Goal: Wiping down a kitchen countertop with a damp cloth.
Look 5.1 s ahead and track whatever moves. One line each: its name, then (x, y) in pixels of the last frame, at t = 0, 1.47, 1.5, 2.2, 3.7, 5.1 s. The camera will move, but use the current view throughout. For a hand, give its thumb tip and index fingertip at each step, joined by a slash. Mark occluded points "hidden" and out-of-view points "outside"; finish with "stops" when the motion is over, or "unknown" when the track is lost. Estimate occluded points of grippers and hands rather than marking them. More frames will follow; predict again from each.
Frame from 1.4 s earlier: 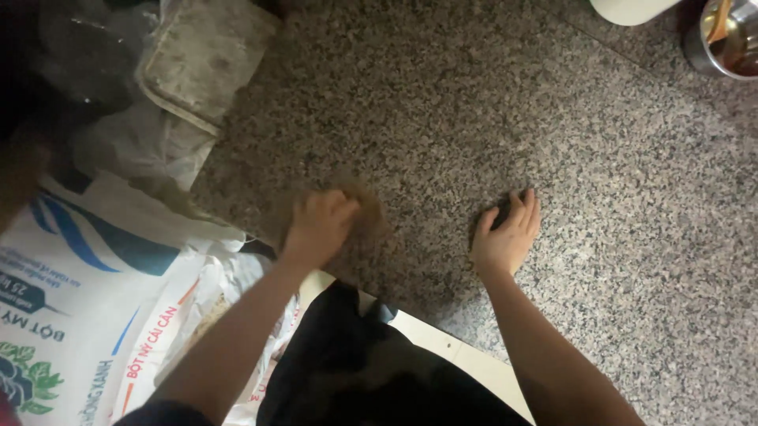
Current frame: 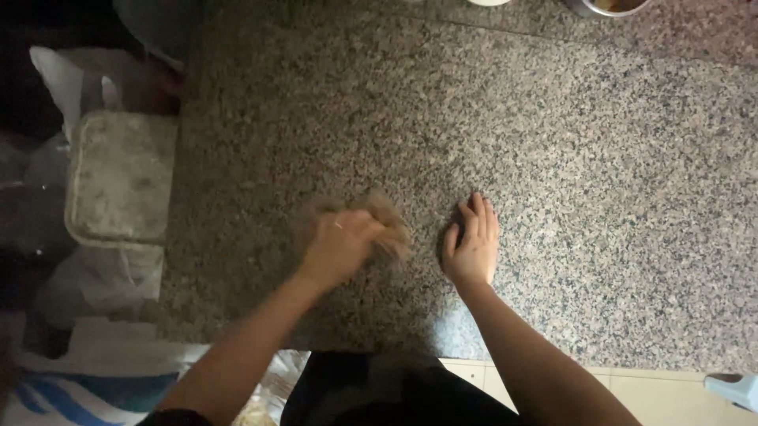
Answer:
tan cleaning cloth: (370, 226) (444, 118) (431, 96) (458, 138) (468, 337) (571, 323)
left hand: (371, 239)/(381, 226) (441, 131)/(434, 127) (428, 109)/(421, 104) (457, 152)/(465, 142) (471, 335)/(470, 329) (576, 294)/(574, 285)
right hand: (452, 228)/(461, 206) (455, 229)/(464, 203) (455, 229)/(464, 203) (456, 228)/(468, 204) (590, 305)/(586, 307) (612, 311)/(594, 308)

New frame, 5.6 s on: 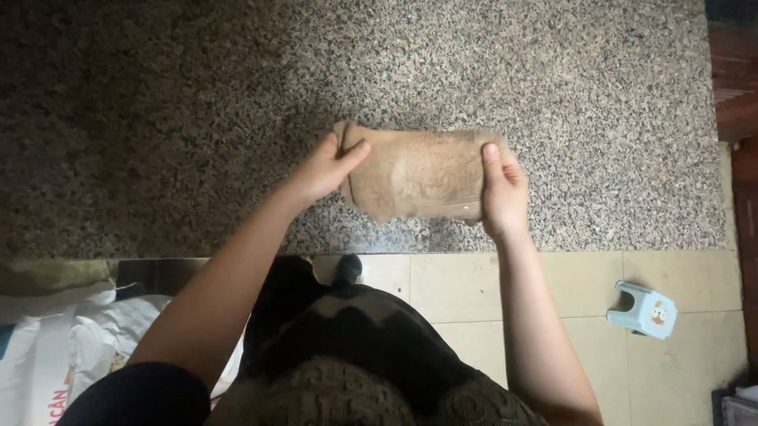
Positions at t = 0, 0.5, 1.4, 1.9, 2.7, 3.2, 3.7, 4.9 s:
tan cleaning cloth: (420, 173) (411, 188) (340, 198) (253, 181) (286, 186) (326, 83) (322, 157) (442, 77)
left hand: (380, 144)/(358, 145) (356, 190)/(339, 177) (205, 192)/(189, 172) (185, 183)/(154, 150) (162, 185)/(146, 152) (165, 115)/(158, 86) (175, 94)/(163, 66) (174, 96)/(167, 68)
right hand: (492, 148)/(482, 148) (454, 203)/(464, 177) (316, 196)/(322, 174) (228, 179)/(228, 151) (260, 191)/(259, 156) (301, 60)/(333, 39) (303, 142)/(306, 111) (434, 53)/(456, 41)

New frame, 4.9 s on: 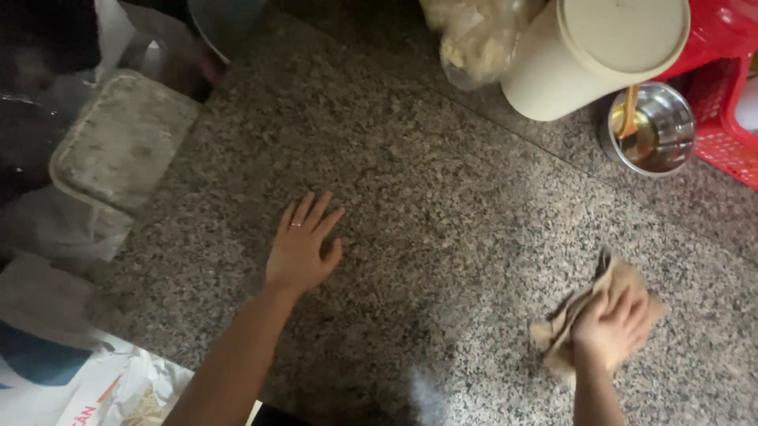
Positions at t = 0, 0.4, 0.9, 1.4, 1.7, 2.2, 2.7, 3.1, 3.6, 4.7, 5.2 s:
tan cleaning cloth: (598, 314) (439, 281) (408, 145) (626, 334) (560, 396) outside outside outside (544, 357) (616, 281) outside
left hand: (337, 239)/(343, 209) (331, 237)/(335, 205) (336, 237)/(338, 203) (341, 235)/(341, 202) (345, 236)/(343, 204) (386, 262)/(392, 237) (523, 335)/(537, 306) (526, 331)/(541, 301) (526, 334)/(538, 302) (528, 335)/(540, 302) (523, 339)/(540, 305)
right hand: (602, 289)/(630, 285) (420, 244)/(418, 250) (394, 129)/(406, 101) (626, 315)/(655, 314) (556, 369)/(590, 362) (476, 415)/(516, 407) outside outside (522, 343)/(543, 310) (601, 230)/(624, 205) (707, 411)/(749, 417)

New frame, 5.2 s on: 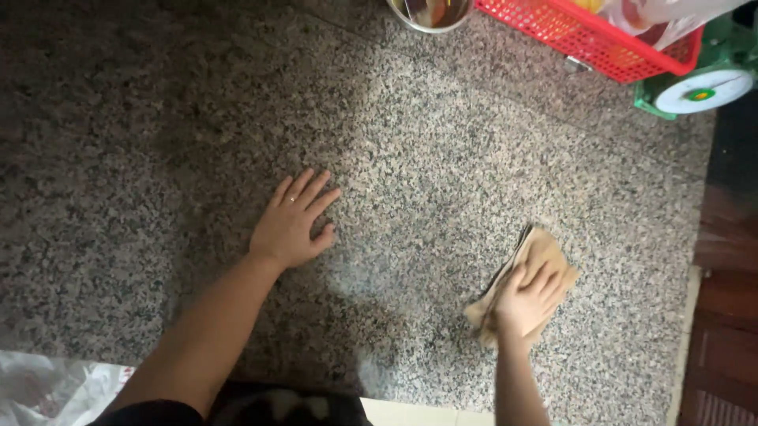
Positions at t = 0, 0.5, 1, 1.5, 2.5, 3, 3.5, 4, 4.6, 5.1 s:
tan cleaning cloth: (523, 284) (381, 193) (563, 193) (550, 359) (643, 348) (578, 369) (652, 295) (687, 197) (607, 246) (621, 336)
left hand: (328, 229)/(338, 191) (327, 222)/(337, 187) (324, 225)/(335, 186) (385, 227)/(390, 199) (533, 268)/(537, 238) (528, 271)/(536, 240) (528, 266)/(538, 235) (525, 266)/(529, 235) stops
right hand: (519, 264)/(553, 260) (352, 186)/(369, 149) (550, 185)/(567, 165) (549, 343)/(564, 321) (638, 329)/(651, 327) (555, 375)/(583, 351) (641, 275)/(669, 267) (672, 182)/(692, 166) (582, 251)/(581, 222) (607, 354)/(602, 321)

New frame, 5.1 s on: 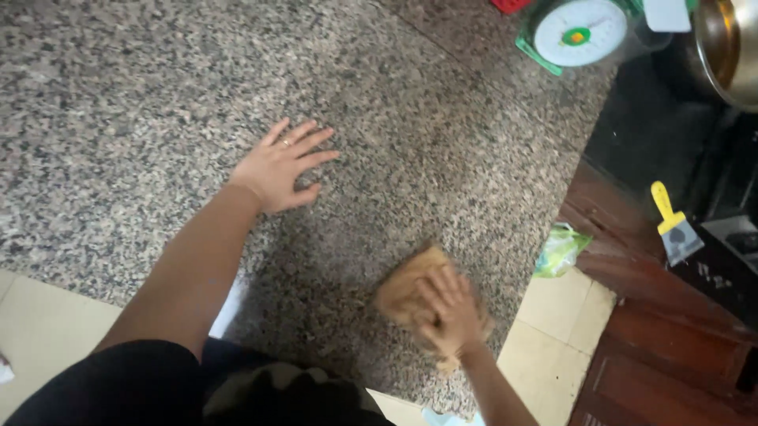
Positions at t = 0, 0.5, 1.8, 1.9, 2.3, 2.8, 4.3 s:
tan cleaning cloth: (432, 302) (446, 93) (303, 302) (263, 274) (214, 204) (227, 153) (130, 153)
left hand: (316, 188)/(333, 153) (319, 194)/(335, 157) outside outside outside outside outside
right hand: (414, 319)/(415, 281) (417, 93)/(429, 59) (276, 326)/(269, 289) (238, 301)/(227, 262) (184, 217)/(185, 172) (191, 156)/(200, 115) (97, 171)/(88, 125)

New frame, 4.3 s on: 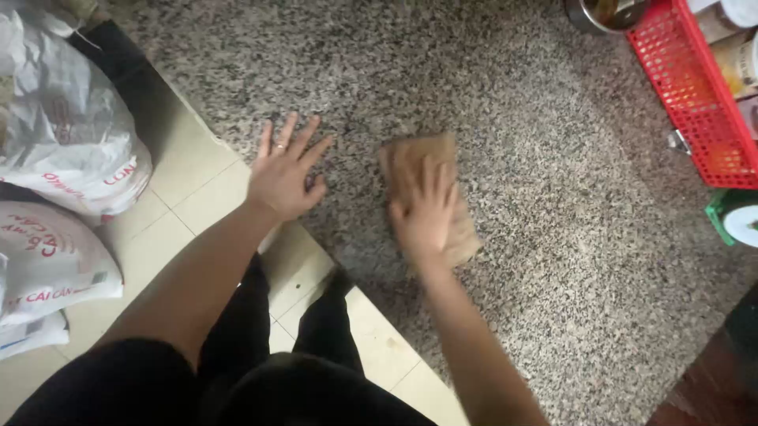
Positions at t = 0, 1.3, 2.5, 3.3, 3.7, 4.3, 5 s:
tan cleaning cloth: (426, 199) (444, 90) (390, 53) (259, 64) outside outside outside
left hand: (320, 182)/(329, 139) (248, 48)/(253, 7) (241, 54)/(247, 13) outside outside outside outside
right hand: (395, 202)/(407, 169) (408, 89)/(424, 49) (359, 43)/(377, 12) (228, 56)/(244, 22) outside outside (97, 14)/outside

